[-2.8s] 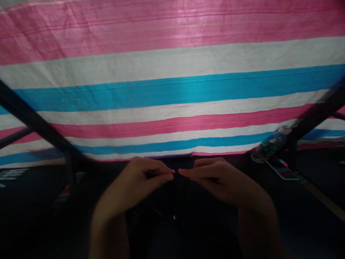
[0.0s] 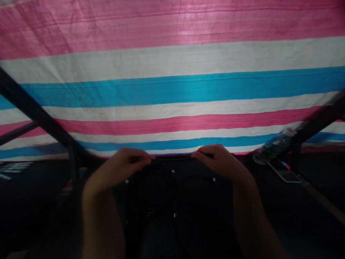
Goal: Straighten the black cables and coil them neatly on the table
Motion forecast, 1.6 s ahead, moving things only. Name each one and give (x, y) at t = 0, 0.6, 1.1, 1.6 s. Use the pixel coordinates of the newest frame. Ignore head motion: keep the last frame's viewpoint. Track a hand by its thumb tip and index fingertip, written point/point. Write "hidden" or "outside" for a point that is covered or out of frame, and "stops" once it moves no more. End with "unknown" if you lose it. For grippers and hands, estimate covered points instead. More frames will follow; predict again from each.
black cable with silver plugs: (174, 156) (182, 161) (196, 158) (192, 167)
left hand: (149, 161)/(152, 161) (133, 170)/(133, 175) (143, 164)/(131, 176) (126, 179)/(119, 192)
right hand: (194, 153)/(205, 164) (222, 145)/(241, 156) (241, 133)/(252, 147) (251, 136)/(254, 152)

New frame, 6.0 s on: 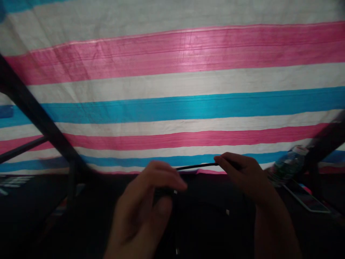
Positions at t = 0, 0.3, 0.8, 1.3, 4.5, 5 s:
black cable with silver plugs: (197, 166) (200, 169) (180, 167) (193, 171) (153, 191) (152, 153)
left hand: (175, 181)/(183, 175) (184, 164)/(177, 179) (121, 155)/(115, 175) (181, 167)/(178, 182) unknown
right hand: (214, 158)/(219, 171) (211, 164)/(218, 177) (233, 166)/(242, 177) (200, 168)/(209, 182) (244, 180)/(249, 189) (236, 166)/(243, 179)

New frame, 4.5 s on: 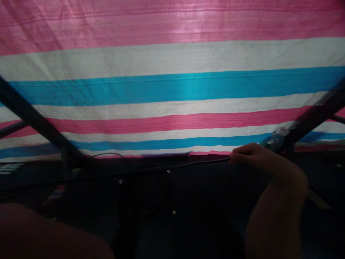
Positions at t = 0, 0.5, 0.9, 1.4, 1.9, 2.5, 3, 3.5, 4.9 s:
black cable with silver plugs: (146, 170) (143, 137) (166, 35) (189, 91) (199, 96) (217, 84) (179, 125) (164, 167) (175, 178)
right hand: (227, 156)/(231, 165) (221, 145)/(227, 156) (218, 141)/(209, 154) (243, 212)/(228, 214) (250, 175)/(237, 183) (248, 166)/(240, 165) (179, 184)/(170, 178) (206, 160)/(188, 144) (176, 182)/(167, 175)

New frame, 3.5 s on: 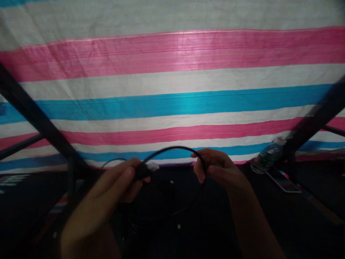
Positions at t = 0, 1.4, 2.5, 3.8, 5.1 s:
black cable with silver plugs: (171, 176) (181, 187) (196, 160) (185, 169) (219, 142)
left hand: (131, 169)/(139, 168) (181, 198)/(178, 201) (158, 164)/(156, 170) (155, 156)/(154, 161) (172, 159)/(173, 165)
right hand: (209, 170)/(192, 155) (182, 191)/(173, 185) (240, 150)/(233, 157) (218, 161)/(207, 153) (284, 142)/(267, 150)

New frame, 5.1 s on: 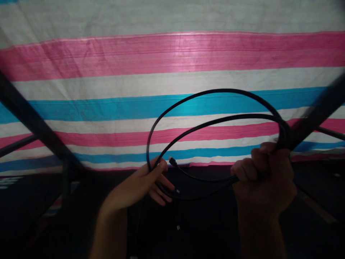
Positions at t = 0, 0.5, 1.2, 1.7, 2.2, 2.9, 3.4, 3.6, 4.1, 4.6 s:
black cable with silver plugs: (216, 144) (213, 144) (217, 146) (190, 146) (178, 172) (180, 170) (178, 164) (173, 162) (170, 162) (151, 191)
left hand: (169, 161)/(171, 167) (168, 162)/(175, 164) (172, 162)/(172, 154) (156, 147)/(147, 137) (170, 171)/(171, 172) (172, 171)/(167, 180) (157, 154)/(155, 165) (152, 149)/(154, 158) (143, 145)/(144, 146) (133, 180)/(133, 171)
right hand: (279, 145)/(263, 153) (272, 154)/(253, 160) (272, 161)/(252, 169) (227, 147)/(224, 152) (189, 181)/(183, 163) (191, 165)/(188, 162) (198, 159)/(197, 158) (195, 152)/(196, 166) (196, 146)/(200, 153) unknown

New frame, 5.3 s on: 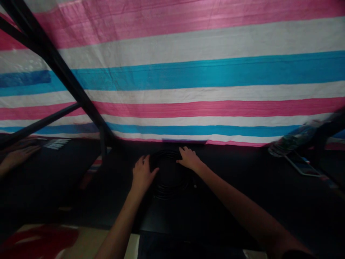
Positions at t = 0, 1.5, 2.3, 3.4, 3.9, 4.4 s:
black cable with silver plugs: (168, 171) (166, 171) (166, 168) (194, 171) (197, 169) (197, 169)
bundle of coiled black cables: (169, 178) (165, 173) (166, 171) (193, 174) (197, 172) (197, 172)
left hand: (156, 166)/(149, 154) (167, 191)/(166, 182) (171, 188)/(167, 185) (176, 156)/(176, 153) (170, 142)/(173, 145) (175, 148)/(176, 151)
right hand: (177, 161)/(178, 150) (173, 193)/(174, 180) (173, 191)/(175, 183) (211, 155)/(205, 154) (219, 145)/(213, 149) (216, 146)/(214, 151)

